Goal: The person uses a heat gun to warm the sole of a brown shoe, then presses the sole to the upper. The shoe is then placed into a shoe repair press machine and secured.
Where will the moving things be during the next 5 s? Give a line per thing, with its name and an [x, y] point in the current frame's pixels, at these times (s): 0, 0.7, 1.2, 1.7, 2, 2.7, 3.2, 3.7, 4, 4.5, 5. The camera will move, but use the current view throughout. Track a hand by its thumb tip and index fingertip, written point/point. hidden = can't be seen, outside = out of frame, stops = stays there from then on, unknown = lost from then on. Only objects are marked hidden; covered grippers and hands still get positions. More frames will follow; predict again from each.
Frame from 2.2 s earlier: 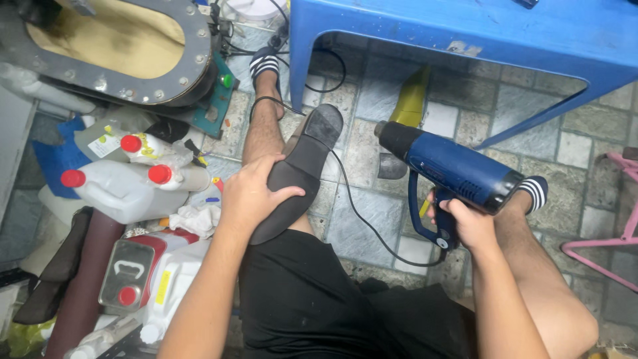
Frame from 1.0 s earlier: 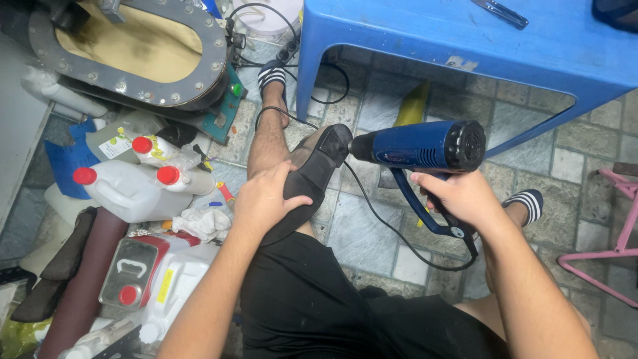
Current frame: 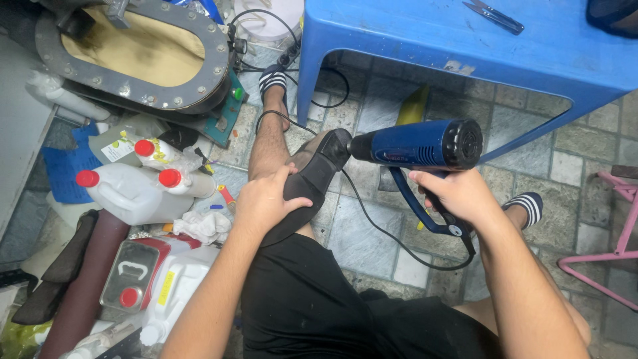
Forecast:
blue heat gun: [420, 147] [422, 145] [415, 151] [411, 140] [423, 154] [409, 139] [401, 148] [407, 160] [412, 165] [422, 158] [420, 137]
right hand: [413, 175]/[416, 176] [416, 175]/[417, 172] [413, 183]/[415, 181] [408, 171]/[410, 172] [420, 182]/[422, 181] [406, 168]/[407, 167] [399, 180]/[403, 179] [404, 189]/[407, 191] [409, 194]/[412, 195] [417, 184]/[419, 185] [413, 164]/[417, 169]

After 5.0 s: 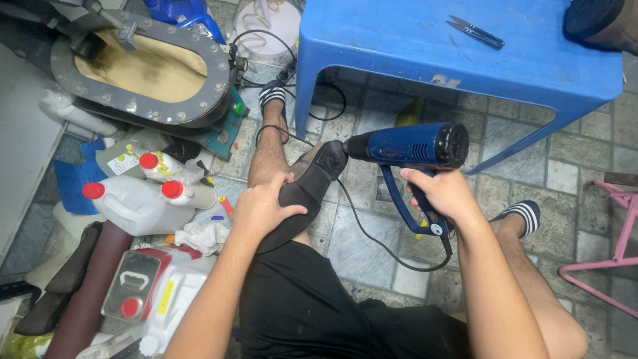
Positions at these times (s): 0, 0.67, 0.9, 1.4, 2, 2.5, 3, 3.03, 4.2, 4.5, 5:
blue heat gun: [409, 148] [391, 149] [389, 159] [398, 174] [404, 163] [399, 162] [394, 179] [396, 179] [400, 142] [391, 142] [385, 157]
right hand: [403, 173]/[408, 177] [389, 178]/[391, 177] [387, 188]/[391, 189] [396, 203]/[399, 203] [400, 188]/[403, 187] [395, 188]/[398, 188] [392, 207]/[395, 207] [394, 207]/[397, 206] [394, 168]/[397, 166] [386, 170]/[389, 170] [384, 186]/[387, 186]

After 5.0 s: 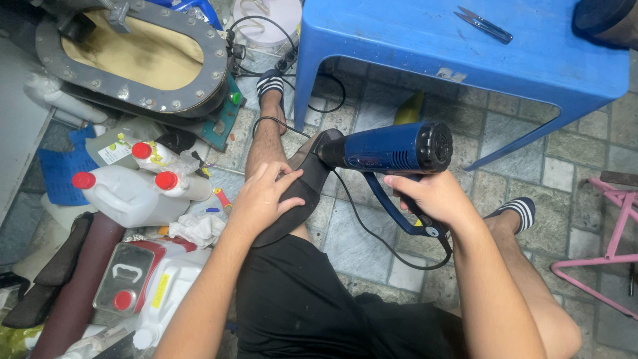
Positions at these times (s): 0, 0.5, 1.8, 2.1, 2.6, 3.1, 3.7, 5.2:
blue heat gun: [389, 151] [404, 161] [397, 132] [393, 143] [421, 157] [424, 164] [460, 187] [407, 199]
brown suede boot: [303, 185] [305, 185] [305, 186] [305, 187] [297, 189] [289, 188] [282, 213] [281, 218]
left hand: [303, 203]/[300, 173] [303, 203]/[300, 173] [304, 203]/[301, 174] [304, 204]/[302, 174] [293, 207]/[294, 167] [285, 198]/[280, 161] [268, 227]/[257, 203] [301, 207]/[319, 197]
right hand: [388, 180]/[390, 180] [402, 190]/[404, 189] [394, 160]/[398, 166] [393, 174]/[396, 173] [421, 183]/[422, 185] [421, 188]/[422, 191] [456, 216]/[454, 220] [406, 224]/[409, 221]

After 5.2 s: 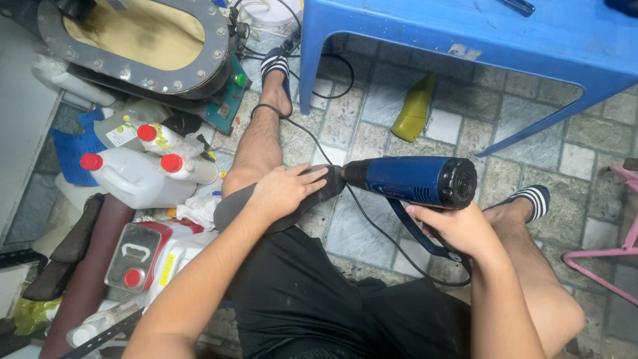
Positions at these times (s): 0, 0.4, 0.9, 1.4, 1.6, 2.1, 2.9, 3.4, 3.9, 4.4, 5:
blue heat gun: [411, 182] [414, 185] [404, 177] [407, 205] [402, 220] [414, 226] [414, 226] [414, 226] hidden hidden hidden
brown suede boot: [284, 201] [285, 201] [288, 192] [290, 187] [293, 185] [298, 175] [300, 179] [355, 248] [389, 284] [390, 293] [386, 296]
black rubber heel piece: hidden hidden hidden [397, 168] [397, 168] [397, 168] [411, 177] [399, 150] [482, 197] [483, 222] [399, 219]
left hand: [304, 191]/[323, 181] [302, 192]/[324, 180] [309, 207]/[302, 145] [309, 205]/[287, 155] [309, 203]/[288, 161] [310, 197]/[293, 155] [311, 197]/[297, 176] [368, 250]/[327, 246] [409, 284]/[365, 260] [399, 302]/[366, 267] [373, 215]/[381, 215]
right hand: [411, 210]/[414, 207] [412, 210]/[416, 209] [405, 205]/[408, 207] [406, 225]/[416, 206] [393, 240]/[415, 227] [391, 190]/[421, 183] [413, 172]/[416, 180] [403, 155]/[413, 153] [471, 200]/[505, 194] [473, 236]/[509, 217] [455, 257]/[464, 214]

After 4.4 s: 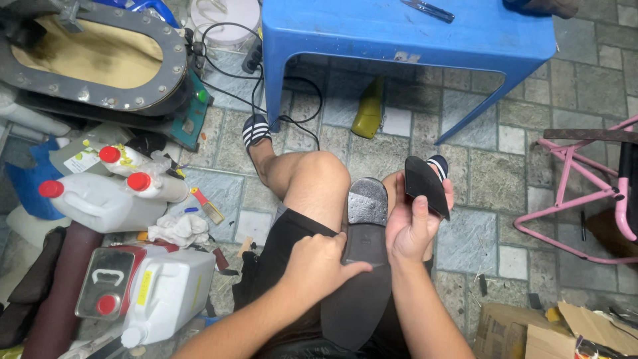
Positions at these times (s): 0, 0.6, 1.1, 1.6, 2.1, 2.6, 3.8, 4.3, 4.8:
brown suede boot: [359, 261] [355, 263] [348, 263] [357, 246] stops
black rubber heel piece: [427, 186] [357, 194] [351, 212] [349, 197] [365, 192] stops
left hand: [368, 269]/[337, 246] [335, 194]/[342, 194] [328, 214]/[335, 209] [329, 201]/[336, 198] [344, 191]/[343, 185] stops
right hand: [420, 199]/[447, 180] [406, 216]/[412, 185] [329, 267]/[372, 218] [396, 237]/[397, 207] [391, 192]/[392, 179] [391, 190]/[390, 176] stops

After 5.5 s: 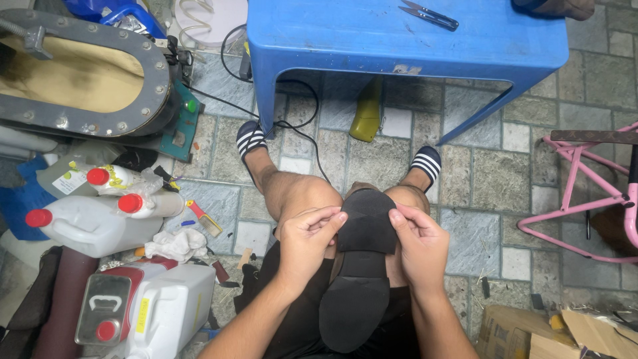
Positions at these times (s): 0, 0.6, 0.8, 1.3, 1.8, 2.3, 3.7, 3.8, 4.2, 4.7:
brown suede boot: [359, 267] [359, 267] [358, 269] [360, 268] [355, 276] [365, 270] [365, 243] [361, 240] [364, 226] [361, 238]
black rubber heel piece: [367, 220] [368, 221] [367, 221] [366, 222] [372, 252] [340, 241] [322, 222] [320, 222] [324, 209] [321, 216]
left hand: [344, 217]/[343, 209] [348, 220]/[339, 188] [366, 225]/[366, 187] [356, 194]/[364, 187] [392, 200]/[372, 210] [367, 236]/[356, 240] [331, 159]/[368, 156] [332, 165]/[370, 156] [337, 165]/[381, 152] [325, 148]/[373, 146]
right hand: [395, 214]/[392, 204] [395, 215]/[393, 203] [390, 218]/[391, 201] [370, 202]/[376, 187] [393, 234]/[403, 199] [398, 240]/[389, 211] [371, 247]/[380, 224] [367, 252]/[381, 226] [361, 253]/[387, 222] [362, 264]/[382, 238]

